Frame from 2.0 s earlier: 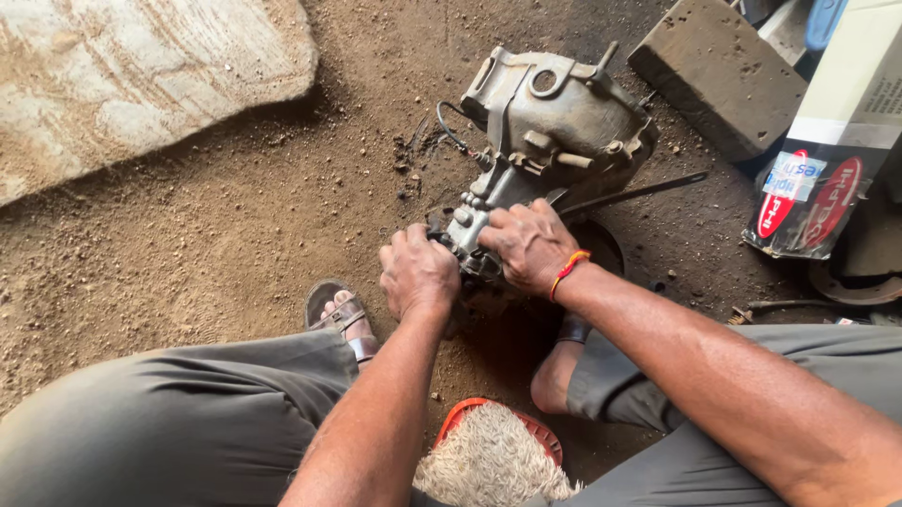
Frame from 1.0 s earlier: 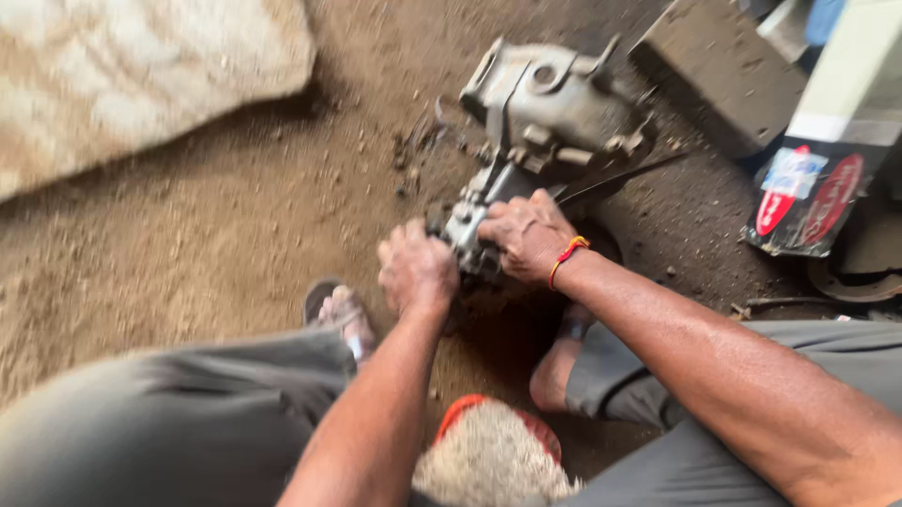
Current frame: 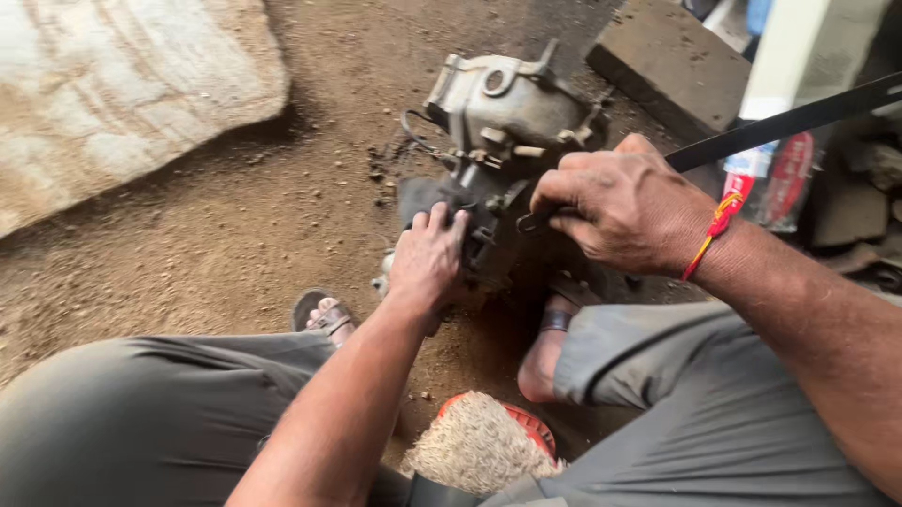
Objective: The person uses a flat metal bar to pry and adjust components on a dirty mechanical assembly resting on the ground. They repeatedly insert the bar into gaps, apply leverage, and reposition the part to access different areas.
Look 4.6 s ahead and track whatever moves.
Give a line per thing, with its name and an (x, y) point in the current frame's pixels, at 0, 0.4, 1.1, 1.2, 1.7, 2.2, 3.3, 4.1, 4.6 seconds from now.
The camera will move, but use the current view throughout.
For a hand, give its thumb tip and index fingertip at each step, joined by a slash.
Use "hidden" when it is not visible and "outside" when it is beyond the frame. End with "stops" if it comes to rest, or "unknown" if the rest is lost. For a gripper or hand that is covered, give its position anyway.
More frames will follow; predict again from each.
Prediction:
flat metal bar: (712, 149) (725, 162) (768, 137) (756, 136) (640, 230) (567, 286) (538, 265) (551, 293) (529, 319)
dark grey cloth rag: (421, 200) (432, 221) (433, 204) (430, 201) (445, 275) (436, 300) (368, 281) stops
left hand: (452, 242)/(463, 210) (465, 268)/(459, 253) (476, 206)/(481, 175) (473, 223)/(484, 185) (434, 264)/(428, 269) (438, 280)/(414, 293) (455, 279)/(451, 226) (463, 285)/(450, 225) (470, 284)/(449, 224)
right hand: (557, 231)/(548, 216) (558, 223)/(548, 207) (581, 159)/(578, 132) (571, 166)/(569, 140) (528, 224)/(512, 206) (481, 298)/(472, 269) (499, 259)/(506, 235) (479, 264)/(489, 269) (475, 268)/(486, 263)

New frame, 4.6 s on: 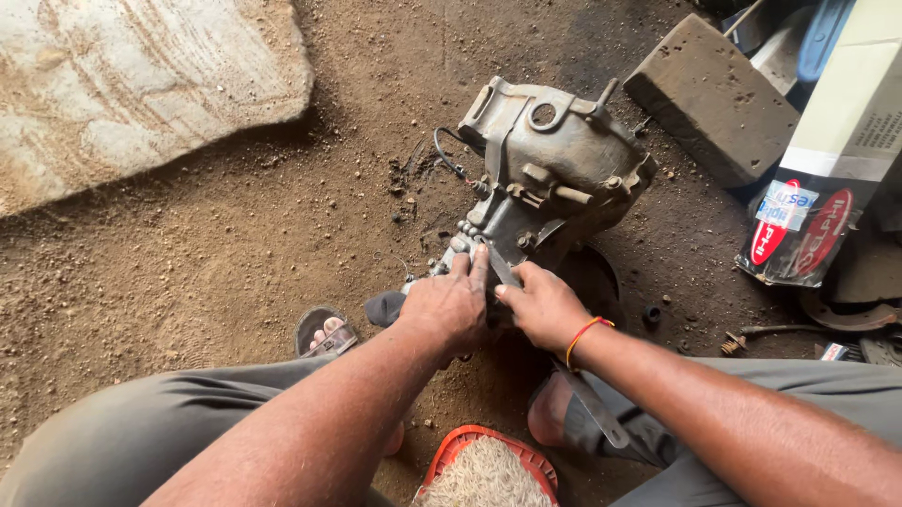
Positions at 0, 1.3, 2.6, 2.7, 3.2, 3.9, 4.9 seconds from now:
flat metal bar: (552, 349) (540, 308) (533, 312) (532, 311) (564, 268) (580, 318) (590, 303)
dark grey cloth rag: (385, 307) (383, 303) (459, 238) (454, 234) (410, 261) stops
left hand: (496, 312)/(475, 242) (463, 309)/(466, 242) (458, 233)/(454, 236) (449, 227)/(445, 233) (474, 289)/(460, 270) (503, 333)/(464, 263) (489, 319)/(459, 267)
right hand: (499, 290)/(508, 283) (508, 283)/(517, 261) (489, 297)/(497, 270) (487, 299)/(490, 271) (543, 253)/(539, 233) (532, 265)/(515, 241) (520, 263)/(505, 245)

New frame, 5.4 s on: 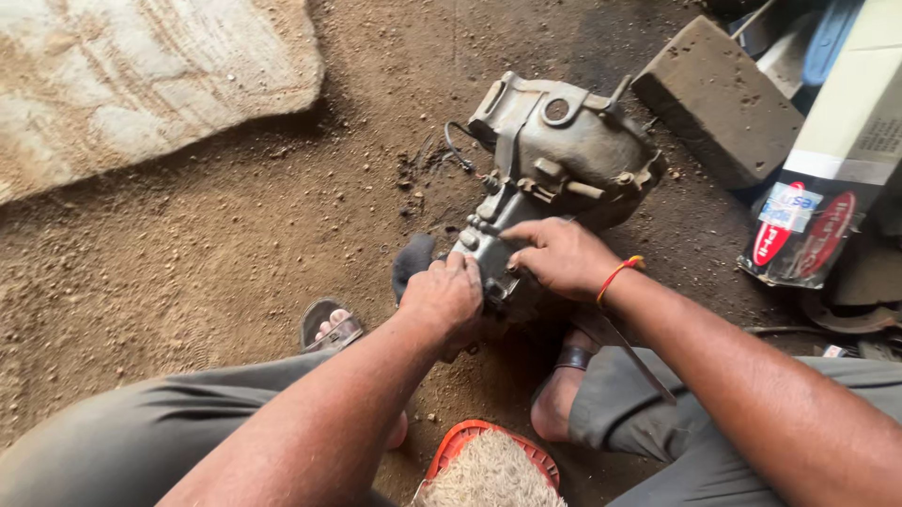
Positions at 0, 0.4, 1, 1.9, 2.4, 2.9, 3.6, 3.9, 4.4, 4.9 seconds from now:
flat metal bar: (592, 310) (583, 316) (586, 311) (569, 320) (566, 315) (550, 338) (555, 335) (540, 345) (545, 349) (548, 347)
left hand: (470, 285)/(462, 265) (480, 293)/(466, 259) (502, 330)/(459, 263) (502, 333)/(463, 265) (507, 334)/(465, 263) (498, 316)/(470, 256) (500, 317)/(464, 262) (482, 308)/(468, 251) (480, 320)/(470, 254) (475, 308)/(469, 249)
right hand: (519, 264)/(511, 241) (513, 260)/(512, 244) (519, 268)/(509, 272) (519, 263)/(496, 238) (510, 262)/(487, 241) (506, 281)/(492, 261) (509, 276)/(491, 259) (498, 281)/(484, 268) stops

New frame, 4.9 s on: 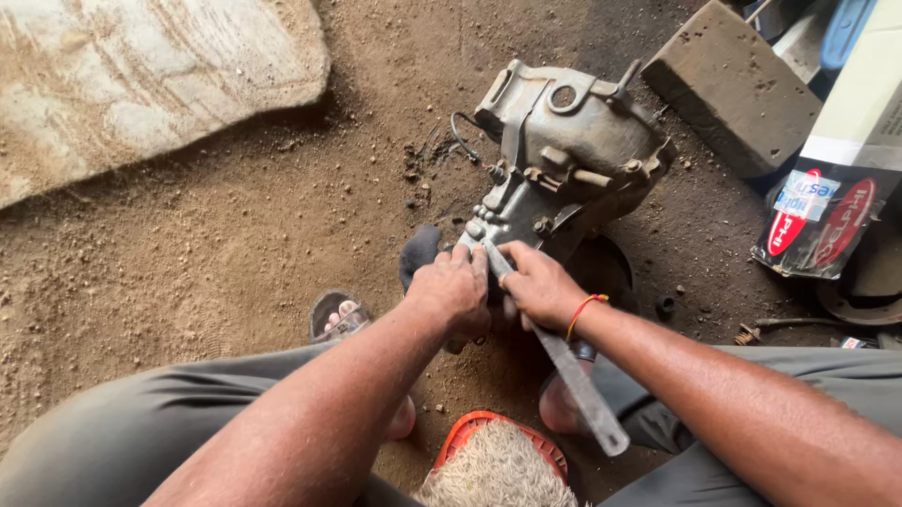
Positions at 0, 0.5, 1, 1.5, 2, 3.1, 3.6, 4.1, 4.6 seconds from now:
flat metal bar: (551, 341) (555, 327) (544, 348) (535, 341) (560, 324) (540, 343) stops
left hand: (477, 301)/(473, 242) (477, 303)/(473, 239) (484, 306)/(471, 257) (486, 303)/(467, 249) (469, 320)/(466, 260) (472, 315)/(466, 257) (470, 319)/(466, 251) (475, 315)/(471, 250) (474, 309)/(468, 237)

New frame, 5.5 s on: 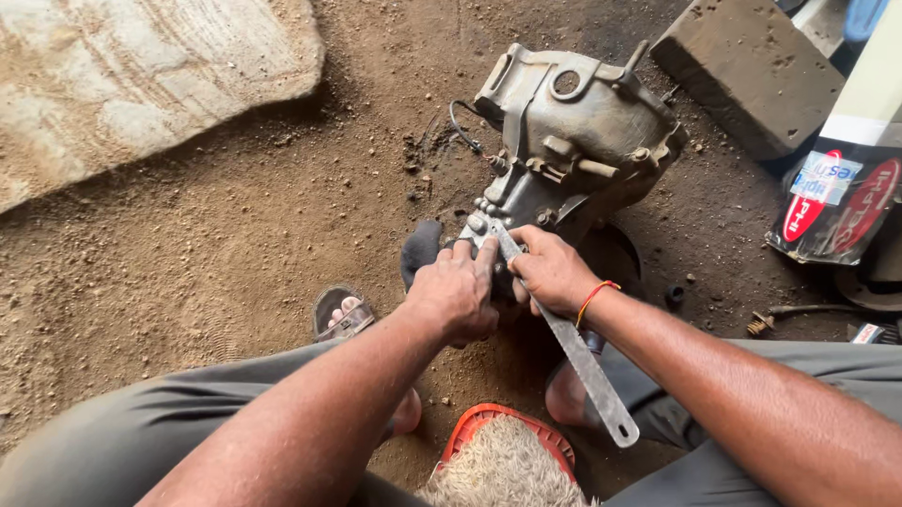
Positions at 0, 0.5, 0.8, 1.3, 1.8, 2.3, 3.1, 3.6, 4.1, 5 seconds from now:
flat metal bar: (560, 327) (570, 319) (575, 311) (557, 335) (632, 301) (639, 336) (638, 326) (630, 312) (627, 309) (647, 288)
dark grey cloth rag: (420, 246) (420, 244) (419, 245) (447, 214) (416, 236) (439, 221) (432, 222) stops
left hand: (487, 310)/(483, 236) (484, 310)/(480, 233) (486, 310)/(479, 230) (459, 220)/(440, 196) (501, 231)/(460, 219) (501, 276)/(471, 218) stops
right hand: (514, 264)/(501, 246) (514, 266)/(496, 246) (517, 263)/(499, 243) (497, 273)/(489, 259) (573, 221)/(566, 200) (569, 265)/(543, 224) (584, 249)/(552, 216) (582, 249)/(543, 221) (579, 244)/(544, 212) (603, 211)/(584, 169)

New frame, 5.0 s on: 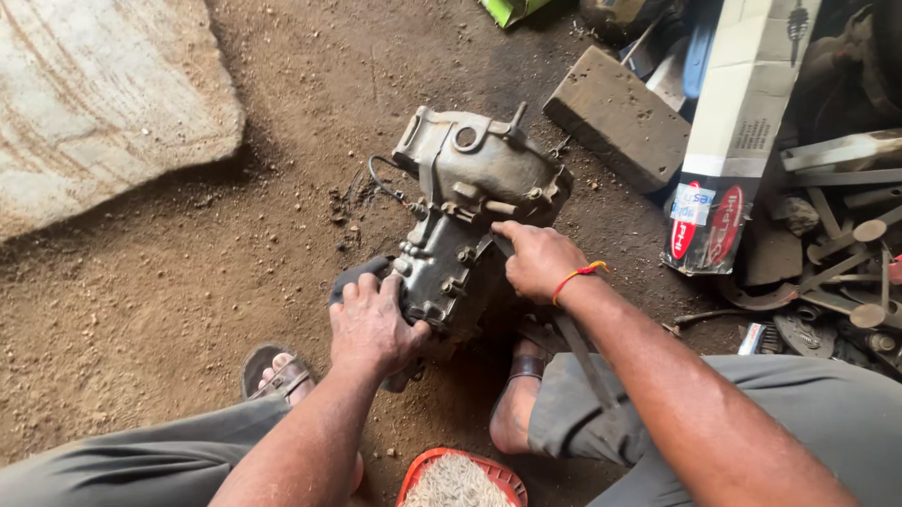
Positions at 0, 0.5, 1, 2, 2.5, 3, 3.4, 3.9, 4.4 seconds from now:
flat metal bar: (562, 321) (552, 318) (545, 337) (539, 323) (521, 294) (516, 288) (524, 275) (517, 262) (517, 265)
right hand: (514, 256)/(494, 220) (500, 272)/(485, 244) (496, 266)/(482, 228) (499, 271)/(481, 238) (493, 274)/(489, 246) (488, 279)/(482, 254) (505, 270)/(490, 249) (500, 258)/(478, 240) (495, 263)/(475, 241)

